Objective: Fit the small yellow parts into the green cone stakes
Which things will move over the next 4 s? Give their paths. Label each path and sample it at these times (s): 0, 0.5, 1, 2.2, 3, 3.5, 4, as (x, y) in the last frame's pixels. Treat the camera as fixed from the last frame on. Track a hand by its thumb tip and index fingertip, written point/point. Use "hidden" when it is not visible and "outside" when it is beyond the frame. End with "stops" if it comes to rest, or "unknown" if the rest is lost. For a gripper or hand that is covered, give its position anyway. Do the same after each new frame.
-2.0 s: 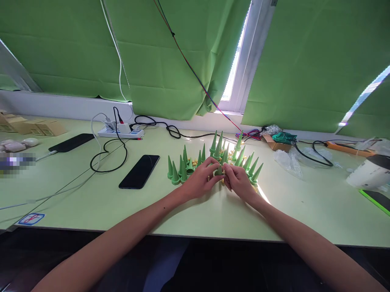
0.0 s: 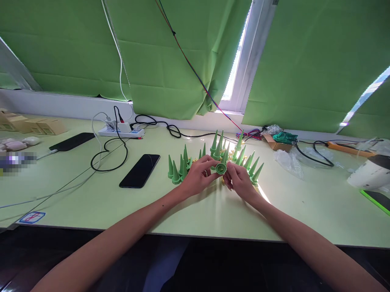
left hand: (223, 172)/(223, 170) (220, 171)/(217, 167) (221, 162)/(218, 175) (223, 175)/(220, 174) (223, 174)/(222, 174) (220, 161)/(220, 178) (223, 165)/(222, 179)

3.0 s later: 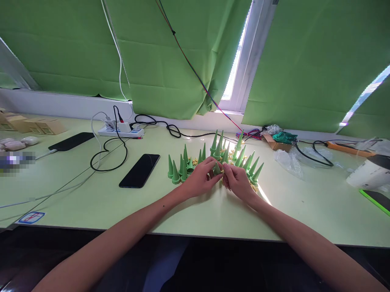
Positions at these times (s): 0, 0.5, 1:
left hand: (223, 174)/(222, 174) (220, 161)/(220, 178) (223, 165)/(222, 179)
right hand: (224, 164)/(227, 182) (230, 160)/(231, 175) (229, 162)/(231, 177)

